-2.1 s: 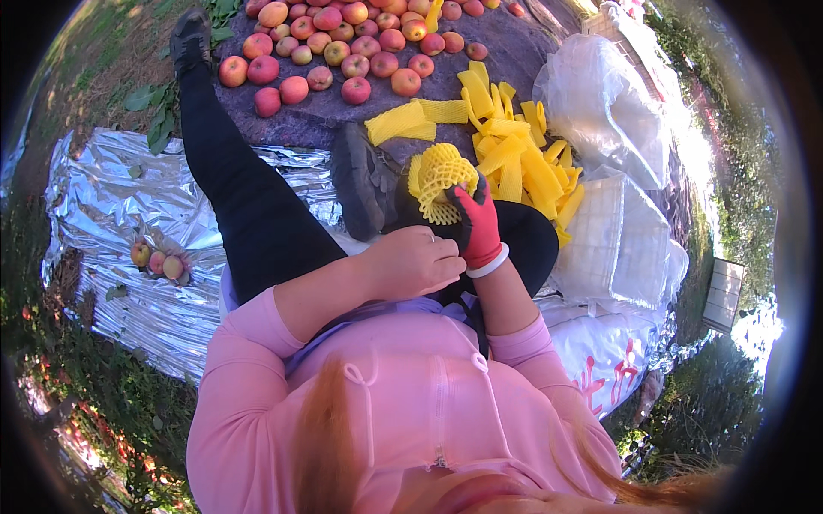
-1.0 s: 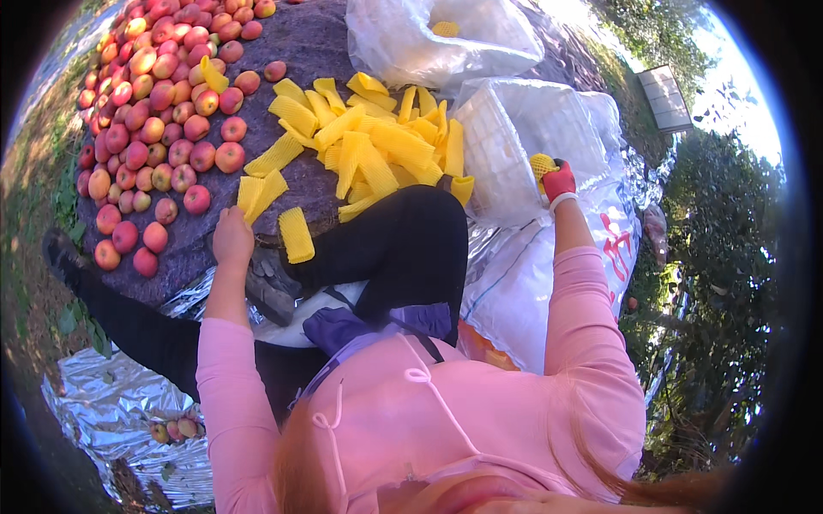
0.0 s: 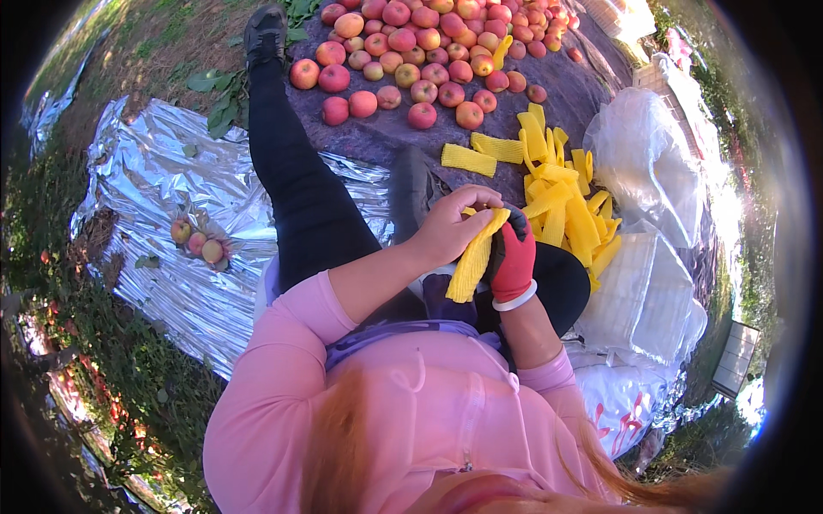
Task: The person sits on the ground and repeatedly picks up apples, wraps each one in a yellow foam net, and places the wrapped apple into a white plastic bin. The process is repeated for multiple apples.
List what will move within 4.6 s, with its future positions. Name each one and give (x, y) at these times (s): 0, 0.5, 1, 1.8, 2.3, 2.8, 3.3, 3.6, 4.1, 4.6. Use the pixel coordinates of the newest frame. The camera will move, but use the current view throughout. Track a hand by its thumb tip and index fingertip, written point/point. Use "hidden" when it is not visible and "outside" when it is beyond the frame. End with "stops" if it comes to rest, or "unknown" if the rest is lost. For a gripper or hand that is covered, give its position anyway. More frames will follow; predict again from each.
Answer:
yellow foam net: (476, 254) (495, 264) (505, 234) (428, 204) (460, 211) (451, 231) (473, 228) (440, 207) (501, 206) (485, 225)
red-yellow apple: (305, 73) (305, 73) (305, 73) (305, 73) (304, 81) (304, 104) (313, 103) (366, 130) (468, 246) (458, 263)
left hand: (489, 216)/(499, 201) (490, 243)/(493, 218) (480, 208)/(488, 211) (386, 120)/(386, 111) (307, 91)/(298, 72) (307, 98)/(294, 75) (320, 110)/(308, 89) (386, 154)/(349, 100) (458, 276)/(470, 208) (439, 210)/(444, 192)
right hand: (501, 221)/(496, 208) (501, 227)/(486, 217) (481, 249)/(482, 225) (455, 224)/(430, 224) (480, 229)/(458, 229) (467, 242)/(450, 240) (488, 243)/(470, 238) (463, 214)/(438, 208) (489, 249)/(483, 213) (469, 290)/(468, 230)

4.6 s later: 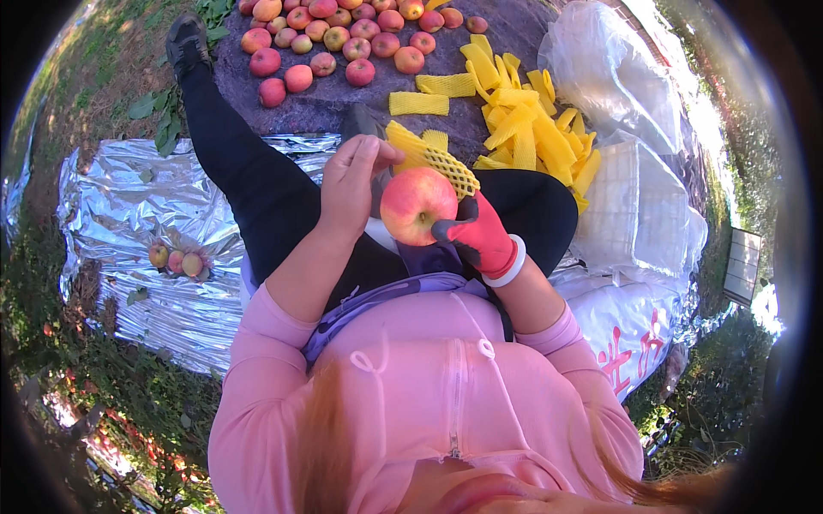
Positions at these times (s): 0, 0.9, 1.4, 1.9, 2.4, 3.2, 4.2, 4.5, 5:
yellow foam net: (432, 157) (463, 164) (381, 227) (384, 161) (467, 152) (427, 101) (614, 74) (630, 85) hidden
red-yellow apple: (418, 206) (422, 200) (394, 278) (428, 192) (471, 156) (434, 92) (615, 71) (630, 84) hidden
left hand: (386, 157)/(389, 138) (430, 240)/(416, 157) (404, 197)/(443, 219) (374, 165)/(362, 156) (438, 169)/(434, 132) (413, 92)/(413, 75) (433, 153)/(424, 125) (414, 135)/(418, 120) (406, 122)/(396, 104)
right hand: (436, 231)/(424, 170) (420, 235)/(428, 171) (425, 320)/(381, 249) (417, 232)/(424, 156) (459, 189)/(493, 119) (484, 121)/(486, 85) (604, 75)/(629, 74) (625, 77)/(651, 83) (600, 79)/(609, 72)

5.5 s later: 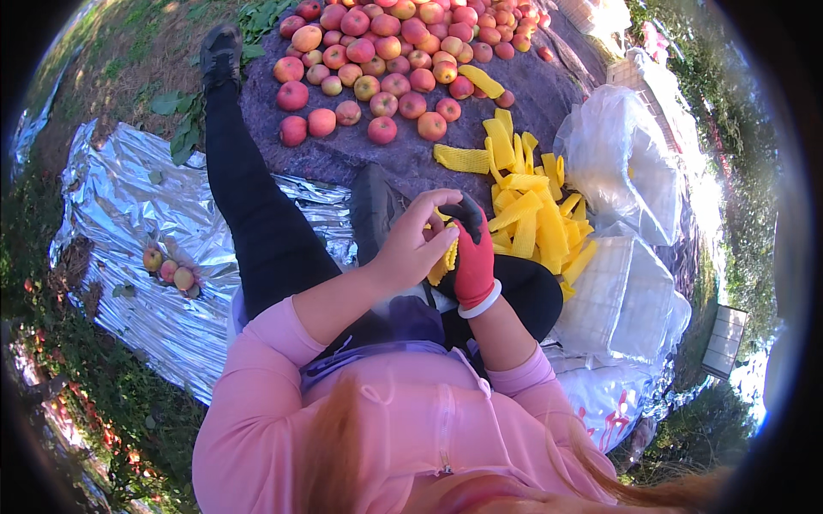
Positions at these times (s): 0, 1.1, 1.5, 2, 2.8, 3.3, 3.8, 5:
yellow foam net: (444, 251) (446, 251) (419, 243) (428, 228) (418, 200) (418, 198) (443, 210) (435, 258)
red-orange apple: (288, 69) (288, 69) (288, 69) (288, 69) (288, 69) (291, 71) (296, 73) (420, 291)
left hand: (449, 226)/(458, 206) (438, 219)/(442, 200) (416, 210)/(422, 193) (420, 189)/(426, 188) (429, 222)/(445, 206) (297, 79)/(286, 55) (281, 61)/(301, 62) (379, 207)/(397, 189)
right hand: (450, 221)/(452, 199) (461, 210)/(456, 189) (446, 212)/(443, 193) (430, 243)/(432, 212) (468, 207)/(418, 184) (442, 205)/(417, 199) (461, 212)/(439, 203) (449, 323)/(422, 256)

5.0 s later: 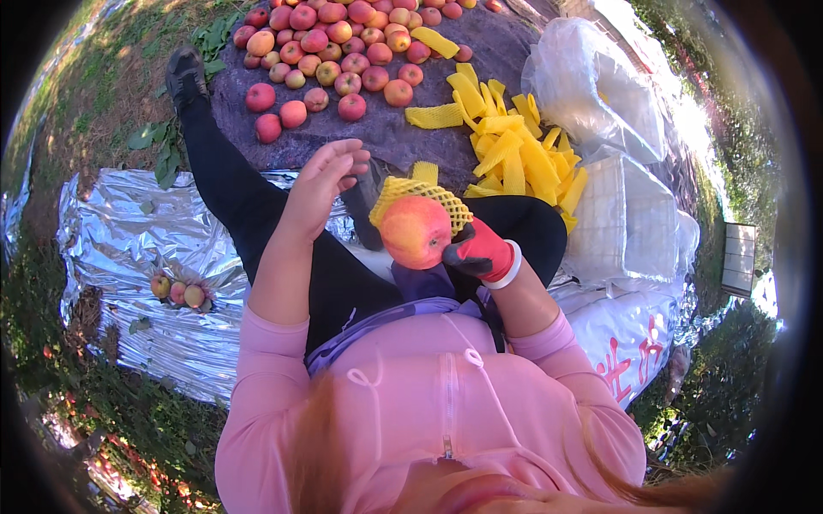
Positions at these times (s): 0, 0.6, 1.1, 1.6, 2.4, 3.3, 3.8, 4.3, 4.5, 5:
yellow foam net: (422, 197) (407, 197) (436, 181) (424, 192) (622, 100) hidden hidden hidden hidden hidden
red-orange apple: (415, 231) (404, 231) (431, 176) (423, 177) (624, 95) hidden hidden hidden hidden hidden
yellow foam net: (435, 116) (435, 116) (435, 116) (435, 116) (437, 110) (452, 167) (433, 195) (416, 186) (405, 173) (379, 146)
left hand: (359, 165)/(373, 147) (395, 177)/(384, 183) (437, 247)/(435, 223) (414, 172)/(403, 154) (422, 144)/(424, 130) (427, 163)/(429, 159) (422, 161)/(419, 151) (393, 141)/(407, 137) (407, 146)/(414, 147) (330, 104)/(322, 92)
right hand: (451, 256)/(411, 202) (435, 258)/(407, 196) (441, 192)/(441, 158) (447, 187)/(431, 157) (617, 98)/(641, 97) (476, 146)/(471, 122) (448, 164)/(439, 155) (421, 197)/(425, 158) (448, 153)/(417, 141) (409, 158)/(384, 155)

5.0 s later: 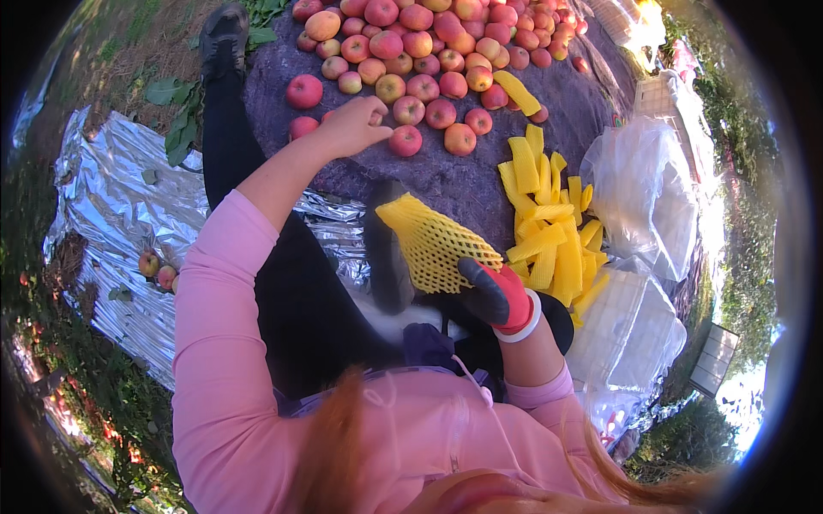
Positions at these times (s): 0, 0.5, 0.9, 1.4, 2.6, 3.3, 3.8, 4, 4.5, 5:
yellow foam net: (437, 244) (470, 259) (416, 246) (505, 329) (462, 297) (488, 274) (594, 243) (679, 229) (649, 203) hidden
red apple: (305, 91) (311, 74) (443, 295) (443, 337) (459, 307) (486, 276) (595, 243) (680, 230) (650, 205) hidden
yellow foam net: (454, 255) (454, 255) (454, 255) (454, 255) (454, 255) (454, 255) (454, 255) (455, 251) (463, 258) (474, 293)
left hand: (385, 134)/(379, 116) (326, 84)/(300, 63) (446, 345)/(454, 262) (455, 354)/(443, 344) (443, 321)/(427, 324) (480, 275)/(470, 233) (455, 251)/(447, 219) (456, 293)/(461, 256) (454, 270)/(458, 257) (477, 285)/(481, 252)
right hand: (462, 260)/(433, 236) (483, 269)/(460, 246) (494, 286)/(449, 265) (452, 381)/(483, 312) (451, 344)/(484, 272) (490, 313)/(520, 248) (605, 251)/(599, 233) (670, 229)/(689, 231) (641, 210)/(651, 211) (483, 307)/(495, 262)

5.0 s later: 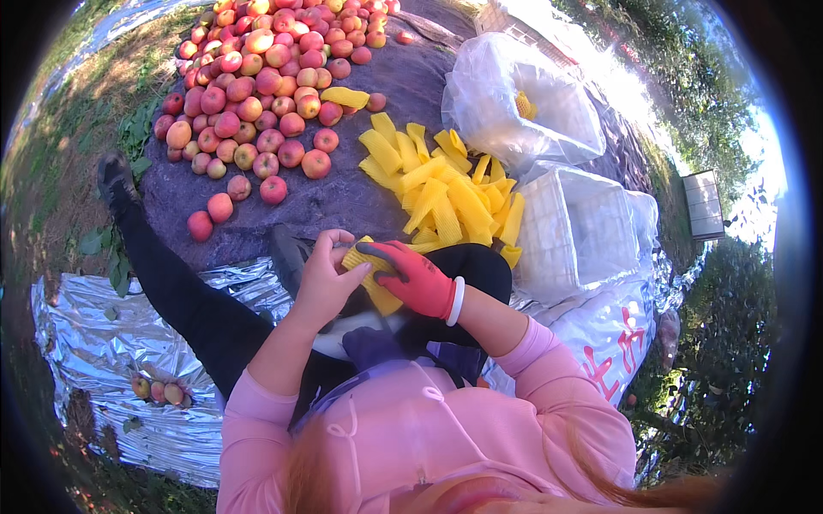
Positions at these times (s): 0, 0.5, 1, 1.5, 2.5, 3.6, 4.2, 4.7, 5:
yellow foam net: (373, 276) (387, 305) (347, 306) (346, 248) (338, 266) (339, 290) (321, 356) (335, 301) (358, 300)
red apple: (201, 226) (201, 226) (201, 226) (203, 219) (284, 307) (339, 315) (342, 384) (345, 298) (362, 301)
left hand: (365, 268)/(355, 240) (355, 274)/(361, 267) (355, 263)/(354, 264) (235, 212)/(222, 199) (255, 323)/(284, 269) (246, 286)/(237, 265) (342, 327)/(351, 324) (356, 342)/(343, 339) (327, 324)/(302, 287)
right hand: (383, 283)/(369, 240) (394, 265)/(384, 250) (375, 286)/(345, 278) (398, 245)/(357, 233) (354, 320)/(340, 272) (359, 343)/(343, 290) (379, 398)/(327, 342) (355, 322)/(356, 260) (370, 320)/(372, 256)

